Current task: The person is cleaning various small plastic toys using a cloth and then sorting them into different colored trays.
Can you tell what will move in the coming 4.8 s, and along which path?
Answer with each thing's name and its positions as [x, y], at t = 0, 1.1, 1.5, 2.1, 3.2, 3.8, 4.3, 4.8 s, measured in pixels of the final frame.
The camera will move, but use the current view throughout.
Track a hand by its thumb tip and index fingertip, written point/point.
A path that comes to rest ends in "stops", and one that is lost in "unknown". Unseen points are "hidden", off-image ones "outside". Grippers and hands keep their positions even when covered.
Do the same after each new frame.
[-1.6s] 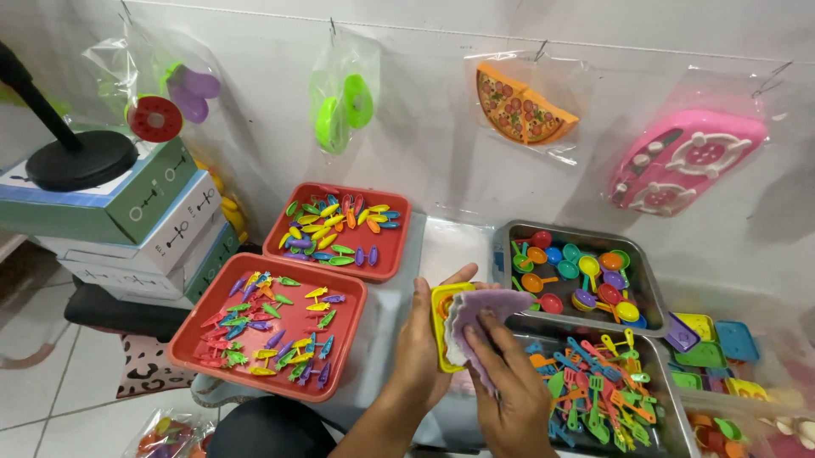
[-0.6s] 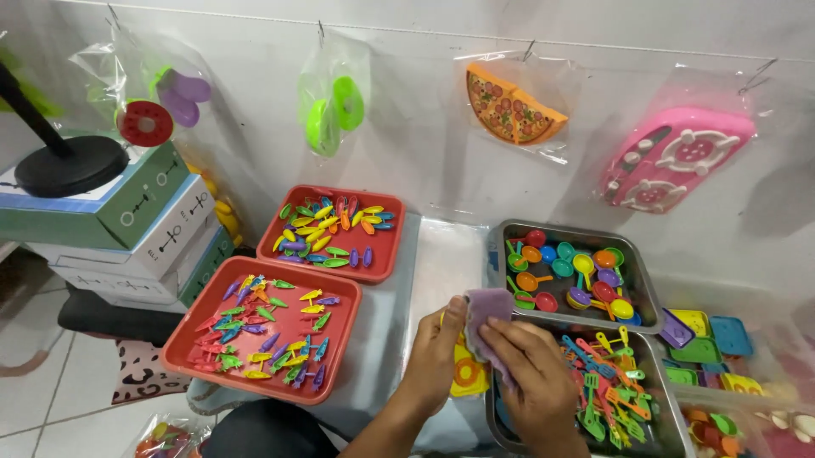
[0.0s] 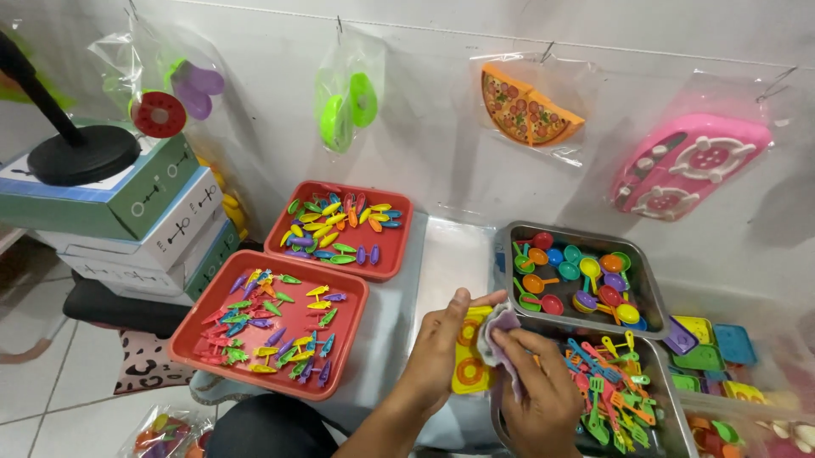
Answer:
purple cleaning cloth: [499, 336] [454, 374] [472, 380] [476, 370] [493, 363] [462, 359] [478, 357] [493, 347]
yellow toy stove: [471, 350] [435, 327] [464, 326] [469, 321] [479, 326] [432, 319] [440, 331] [465, 338]
left hand: [461, 293]/[506, 298] [392, 270]/[450, 273] [424, 297]/[485, 285] [451, 304]/[500, 290] [462, 311]/[517, 309] [386, 287]/[448, 269] [393, 289]/[459, 272] [444, 301]/[498, 300]
right hand: [501, 368]/[495, 335] [450, 403]/[441, 382] [459, 403]/[461, 382] [474, 380]/[477, 357] [480, 373]/[484, 355] [453, 386]/[448, 366] [480, 383]/[473, 356] [489, 364]/[488, 335]

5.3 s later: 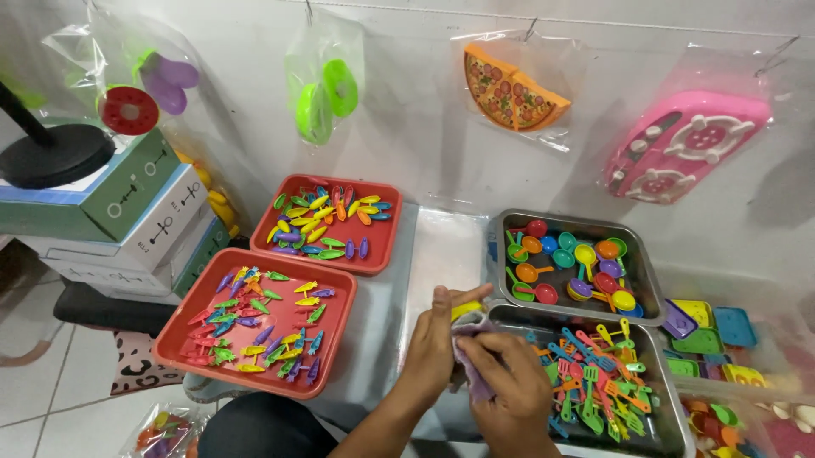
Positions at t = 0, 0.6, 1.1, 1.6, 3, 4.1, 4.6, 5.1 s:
purple cleaning cloth: [471, 350] [559, 323] [530, 370] [489, 385] [484, 360] hidden hidden [420, 308]
yellow toy stove: [465, 312] [435, 307] [435, 299] stops
left hand: [440, 291]/[493, 295] [454, 290]/[451, 274] [523, 351]/[526, 327] [490, 365]/[485, 316] [487, 338]/[480, 322] unknown
right hand: [463, 362]/[460, 340] [582, 321]/[581, 298] [554, 336]/[545, 314] [499, 359]/[515, 327] [514, 356]/[515, 331] outside [719, 446]/[730, 445] [764, 421]/[773, 417]

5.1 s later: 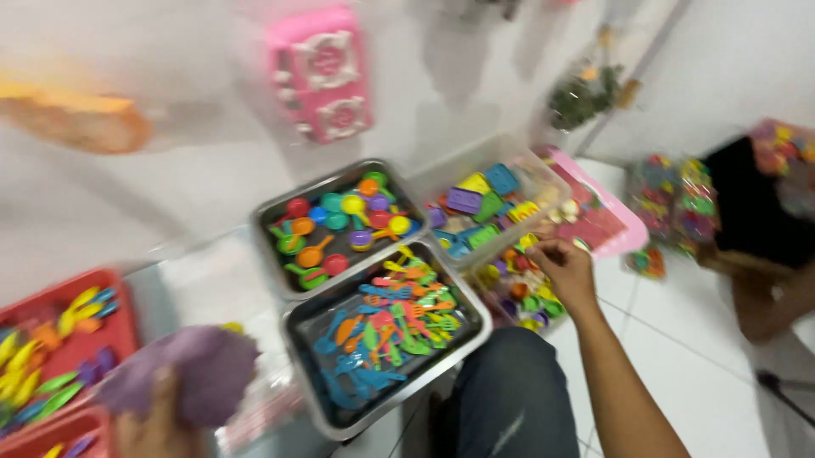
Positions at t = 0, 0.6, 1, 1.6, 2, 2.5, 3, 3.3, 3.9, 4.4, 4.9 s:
purple cleaning cloth: [189, 374] [202, 404] [215, 403] [214, 407] [226, 412] [234, 420] [203, 404] [211, 405] [214, 391] [241, 383] [245, 374]
small yellow toy pot: hidden [200, 396] [216, 419] [241, 376] hidden hidden hidden [272, 331] [259, 347] [276, 339] [238, 371]
left hand: [165, 381]/[161, 358] [175, 416]/[201, 379] [195, 405]/[219, 374] [216, 416]/[218, 381] [242, 429]/[206, 381] [257, 438]/[212, 403] [218, 423]/[187, 386] [219, 413]/[192, 396] [222, 415]/[202, 378] [227, 389]/[248, 363] [218, 383]/[246, 356]
right hand: [530, 256]/[534, 249] [217, 427]/[189, 380] [231, 439]/[202, 407] [265, 408]/[233, 368] [295, 370]/[277, 354] [281, 373]/[271, 377] [267, 370]/[258, 373] [276, 359]/[263, 343] [262, 364]/[266, 356] [261, 359]/[267, 343] [244, 388]/[235, 350]

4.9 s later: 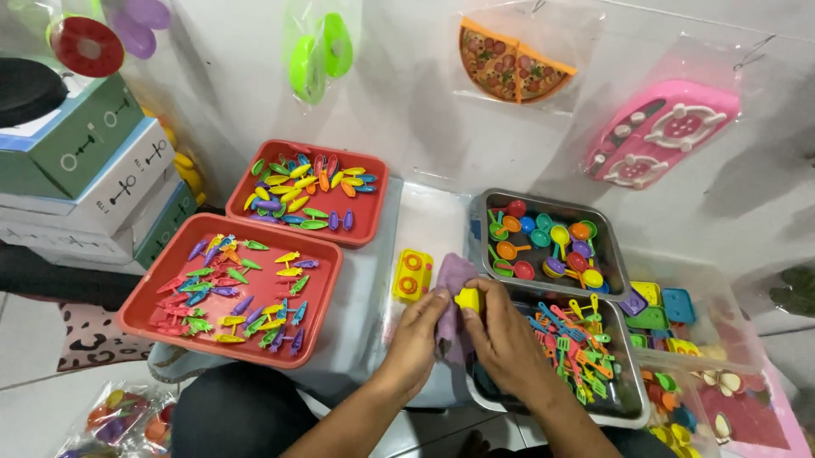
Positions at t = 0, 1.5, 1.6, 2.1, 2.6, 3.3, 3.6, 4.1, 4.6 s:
purple cleaning cloth: [452, 305] [465, 316] [471, 320] [440, 276] [467, 319] [450, 332] [454, 315] [451, 310] [461, 323]
small yellow toy pot: [467, 300] [488, 299] [492, 303] [492, 297] [477, 297] [467, 310] [473, 312] [466, 307] [473, 332]
left hand: [439, 298]/[453, 294] [453, 306]/[477, 310] [468, 322]/[477, 333] [438, 289]/[452, 271] [453, 317]/[467, 297] [446, 313]/[442, 318] [452, 310]/[457, 296] [446, 320]/[447, 293] [451, 327]/[462, 301]
right hand: [466, 316]/[473, 284] [484, 316]/[491, 282] [486, 322]/[494, 286] [495, 317]/[501, 283] [467, 321]/[473, 288] [461, 328]/[464, 295] [461, 333]/[474, 297] [471, 325]/[466, 299] [477, 326]/[463, 322]

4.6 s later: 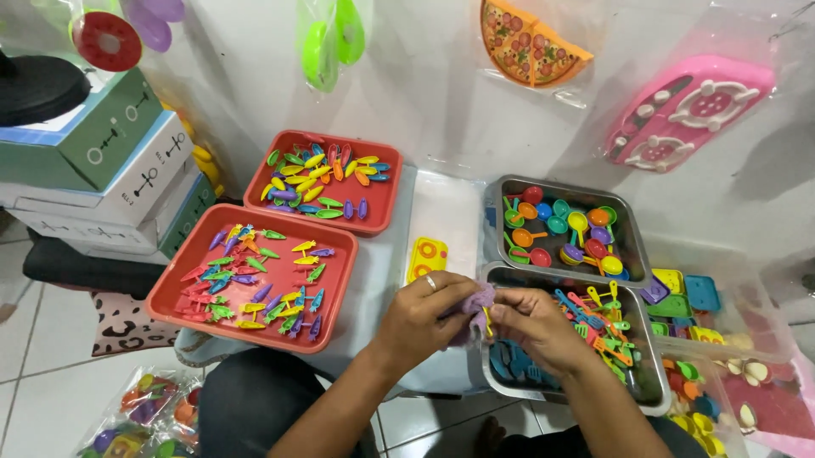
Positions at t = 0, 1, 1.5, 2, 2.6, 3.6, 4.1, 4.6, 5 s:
purple cleaning cloth: [475, 309] [410, 256] [402, 260] [405, 266] [422, 259] [447, 262] [467, 272] [487, 292] [493, 305]
small yellow toy pot: [488, 319] [467, 236] [437, 227] stops
blue toy utensil set: hidden hidden hidden hidden [593, 305] [580, 282] [563, 279] [518, 281] [503, 298]
left hand: [465, 313]/[475, 287] [389, 242]/[396, 230] [380, 239]/[388, 243] [383, 245]/[399, 236] [398, 255]/[406, 239] [423, 259]/[435, 244] [446, 271]/[450, 254] [477, 284]/[486, 264] [496, 316]/[499, 309]
right hand: [492, 312]/[477, 309] [465, 254]/[473, 228] [563, 224]/[539, 232] [601, 258]/[603, 261] [593, 289]/[593, 285] [584, 278]/[594, 278] [579, 275]/[587, 273] [539, 279]/[545, 276] [511, 291]/[510, 269]

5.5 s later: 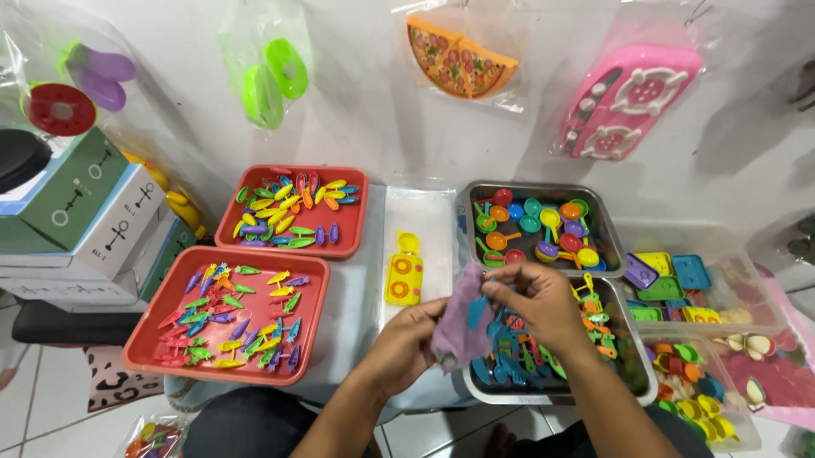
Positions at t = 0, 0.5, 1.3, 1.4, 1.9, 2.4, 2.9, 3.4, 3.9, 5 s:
purple cleaning cloth: [461, 321] [472, 342] [466, 338] [466, 334] [450, 337] [463, 325] [456, 327] [438, 304] [459, 317] [457, 326]
blue toy utensil set: [479, 309] [474, 305] [465, 298] [467, 299] [476, 302] [484, 306] [472, 294] [484, 296] [470, 295] [449, 284]
left hand: [445, 321]/[471, 300] [460, 326]/[455, 337] [460, 325]/[460, 324] [457, 326]/[458, 327] [446, 311]/[452, 314] [466, 328]/[464, 313] [465, 326]/[462, 307] [421, 285]/[435, 304] [458, 307]/[460, 299] [451, 318]/[447, 329]
right hand: [489, 291]/[488, 281] [481, 305]/[477, 295] [478, 307]/[467, 293] [476, 313]/[464, 300] [474, 312]/[466, 303] [481, 296]/[479, 291] [484, 289]/[481, 283] [506, 283]/[503, 273] [485, 287]/[485, 278] [477, 308]/[466, 307]

